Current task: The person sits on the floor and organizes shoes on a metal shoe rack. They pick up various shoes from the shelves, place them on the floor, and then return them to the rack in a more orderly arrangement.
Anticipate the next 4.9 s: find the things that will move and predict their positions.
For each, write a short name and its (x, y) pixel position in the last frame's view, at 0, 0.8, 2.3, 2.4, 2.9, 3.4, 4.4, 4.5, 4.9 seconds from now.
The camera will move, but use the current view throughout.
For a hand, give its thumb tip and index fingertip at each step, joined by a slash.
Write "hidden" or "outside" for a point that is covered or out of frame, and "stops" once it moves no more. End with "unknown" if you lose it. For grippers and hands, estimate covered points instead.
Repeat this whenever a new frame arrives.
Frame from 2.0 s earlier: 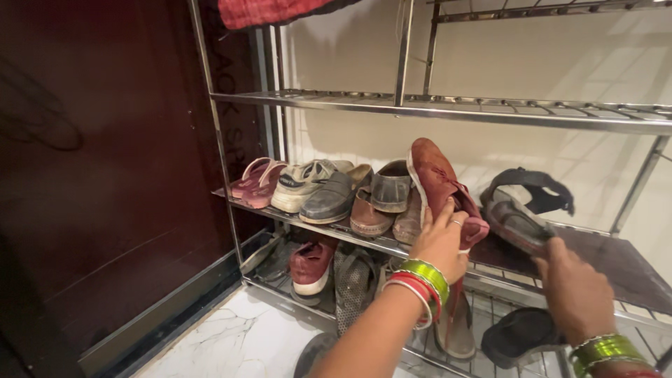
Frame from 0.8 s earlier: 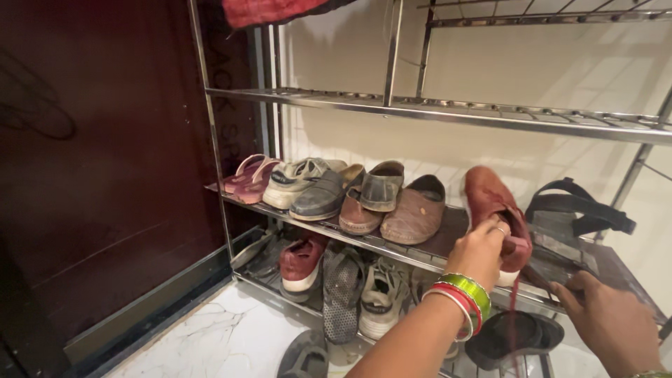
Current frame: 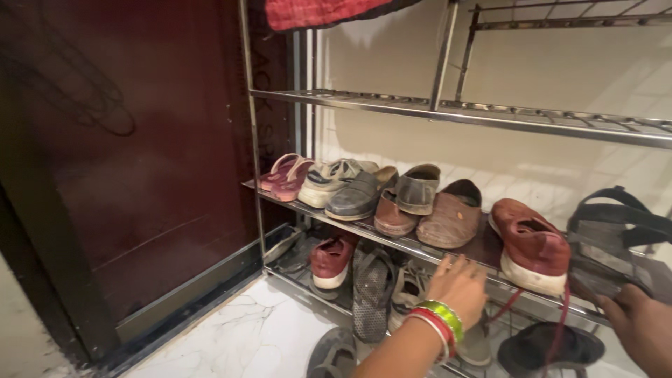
black strapped sandal: (615, 247) (611, 254) (550, 242) (550, 242) (550, 242) (550, 242) hidden hidden hidden
brown loafer with peeling toe: (452, 215) (452, 215) (452, 215) (452, 215) (440, 210) (456, 217) (471, 216) (467, 221) (467, 220)
left hand: (484, 299)/(482, 270) (479, 285)/(480, 267) (425, 266)/(424, 262) (426, 272)/(422, 265) (427, 281)/(418, 267) (428, 274)/(421, 262) (379, 304)/(381, 263) (369, 300)/(370, 262) (350, 305)/(348, 266)
right hand: (599, 298)/(617, 310) (592, 315)/(615, 301) (445, 255)/(437, 222) (440, 260)/(435, 221) (429, 245)/(427, 209) (480, 252)/(467, 238) (481, 255)/(481, 233) (467, 265)/(468, 239) (380, 301)/(381, 259)

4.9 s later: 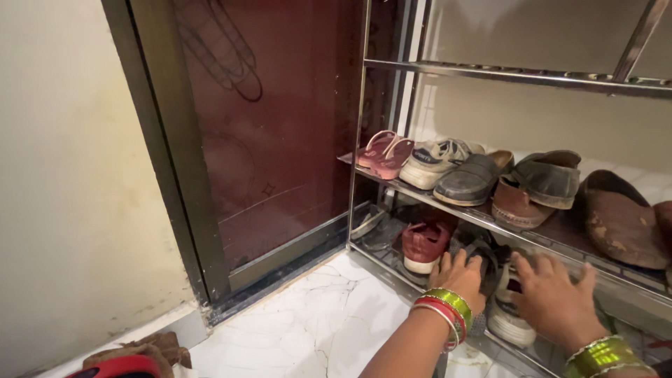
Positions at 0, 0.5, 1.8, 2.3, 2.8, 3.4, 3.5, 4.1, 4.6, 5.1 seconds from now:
left hand: (480, 300)/(476, 256) (467, 248)/(463, 208) (453, 247)/(464, 204) (474, 304)/(486, 260) (505, 338)/(514, 301) (545, 365)/(557, 334) (553, 371)/(568, 340) outside/(620, 367) outside outside
right hand: (517, 301)/(519, 255) (502, 259)/(501, 218) (518, 264)/(514, 220) (532, 336)/(523, 294) outside/(564, 340) outside/(586, 370) outside/(591, 368) outside outside outside/(634, 367)

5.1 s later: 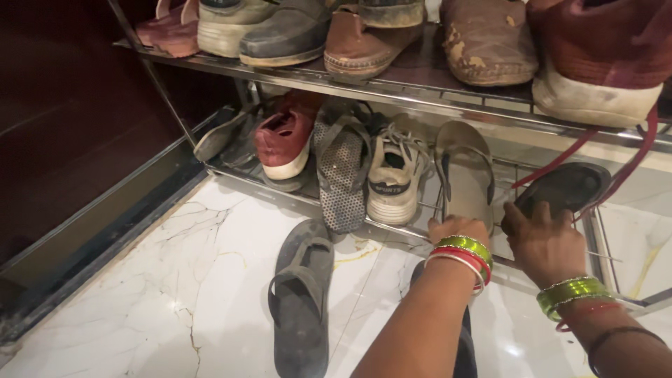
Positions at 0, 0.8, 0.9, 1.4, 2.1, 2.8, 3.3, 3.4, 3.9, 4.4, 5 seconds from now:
black flip-flop: (559, 195) (551, 209) (550, 210) (563, 217) (430, 256) (376, 339) (402, 343) (419, 349) (465, 368) (466, 364) (471, 373)
black flip-flop: (463, 347) (463, 347) (463, 347) (463, 347) (463, 347) (444, 357) (463, 364) (482, 369) outside outside outside
left hand: (480, 247)/(475, 242) (486, 245)/(479, 234) (483, 245)/(477, 235) (516, 226)/(502, 223) (425, 264)/(392, 235) (374, 344)/(355, 314) (392, 357)/(381, 328) (410, 365)/(396, 334) (453, 377)/(449, 303) (455, 364)/(454, 300) (447, 313)/(433, 254)
right hand: (508, 240)/(507, 205) (513, 266)/(527, 242) (510, 254)/(551, 225) (520, 239)/(569, 229) (423, 325)/(439, 270) (460, 317)/(459, 306) (483, 333)/(480, 304) (502, 336)/(497, 304) (541, 333)/(537, 308) (532, 325)/(524, 289) (491, 297)/(492, 264)

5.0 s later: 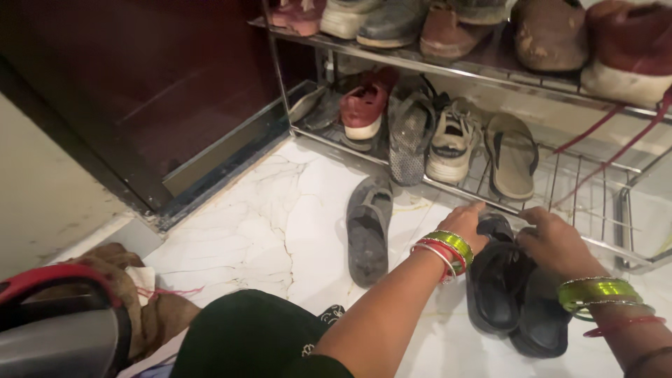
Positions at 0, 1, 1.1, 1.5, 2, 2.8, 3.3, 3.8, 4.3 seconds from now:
brown loafer with peeling toe: (551, 34) (551, 34) (551, 34) (551, 34) (551, 34) (551, 34) (551, 34) (548, 26) (557, 18)
left hand: (488, 240)/(481, 201) (507, 179)/(498, 128) (532, 176)/(524, 121) (619, 166)/(625, 101) (662, 116)/outside (577, 48)/outside (525, 90)/(519, 35) (509, 101)/(512, 61) (510, 108)/(508, 60)
right hand: (522, 237)/(525, 216) (555, 190)/(557, 163) (581, 182)/(586, 153) outside outside (638, 48)/outside (538, 65)/(553, 5) (531, 89)/(536, 45) (573, 84)/(577, 43)

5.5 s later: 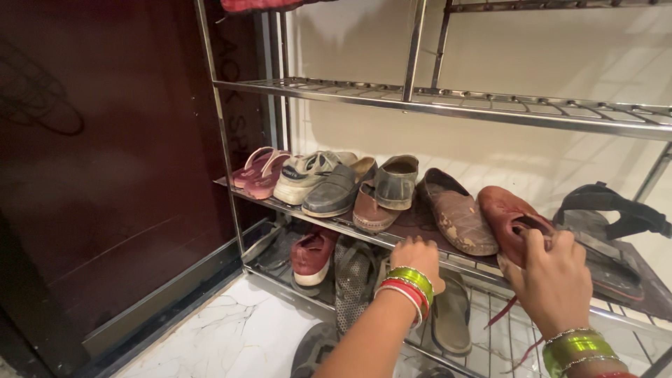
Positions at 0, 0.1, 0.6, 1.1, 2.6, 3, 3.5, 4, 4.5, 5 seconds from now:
red sneaker with white sole: (514, 223) (519, 225) (516, 230) (533, 240) (538, 235) (536, 232) (518, 234) stops
brown loafer with peeling toe: (458, 213) (458, 213) (458, 213) (458, 213) (462, 212) (462, 216) (429, 213) stops
dusty black loafer: (396, 182) (396, 182) (396, 182) (396, 182) (396, 182) (396, 182) (396, 182) (396, 182) (386, 178) (405, 192)
brown loafer with stitched sole: (373, 211) (373, 211) (373, 211) (373, 211) (373, 211) (373, 211) (373, 211) (373, 211) (373, 211) (376, 193)
left hand: (434, 280)/(427, 252) (443, 281)/(436, 238) (514, 295)/(512, 229) (513, 284)/(517, 225) (493, 281)/(497, 260) (481, 292)/(489, 240) (411, 280)/(413, 233) (375, 280)/(377, 233) (363, 249)/(359, 201) (370, 241)/(364, 206)
right hand: (504, 263)/(529, 239) (506, 264)/(531, 240) (513, 267)/(528, 228) (569, 280)/(580, 270) (531, 254)/(561, 243) (531, 256)/(562, 255) (431, 263)/(438, 227) (407, 271)/(420, 251) (366, 204)/(371, 169) (379, 232)/(390, 200)

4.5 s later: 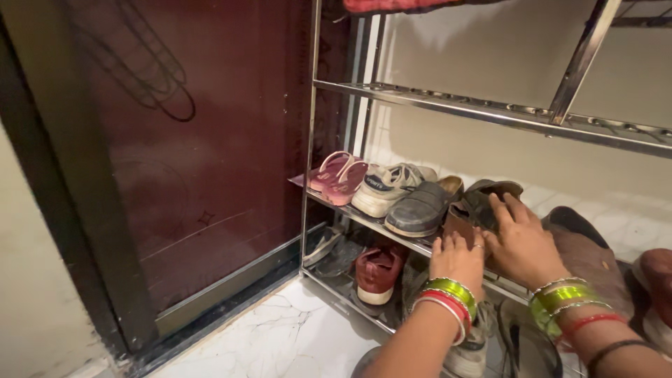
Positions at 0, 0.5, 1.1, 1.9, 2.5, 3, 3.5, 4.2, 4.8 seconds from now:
dusty black loafer: (489, 202) (525, 224) (543, 218) (565, 239) (534, 244) stops
brown loafer with stitched sole: (459, 223) (471, 217) (474, 219) (475, 225) (474, 221) (479, 222) (481, 224) (488, 219) (488, 220)
left hand: (474, 285)/(474, 227) (487, 278)/(478, 235) (485, 274)/(477, 232) (474, 277)/(471, 226) (457, 276)/(454, 247) (460, 292)/(438, 235) (462, 287)/(450, 261) (447, 269)/(446, 243) (425, 236)/(429, 206)
right hand: (486, 234)/(498, 194) (505, 270)/(525, 234) (505, 280)/(511, 245) (551, 293)/(564, 269) (464, 266)/(463, 233) (467, 275)/(454, 238) (461, 268)/(464, 245) (470, 255)/(477, 252) (465, 247)/(470, 250)

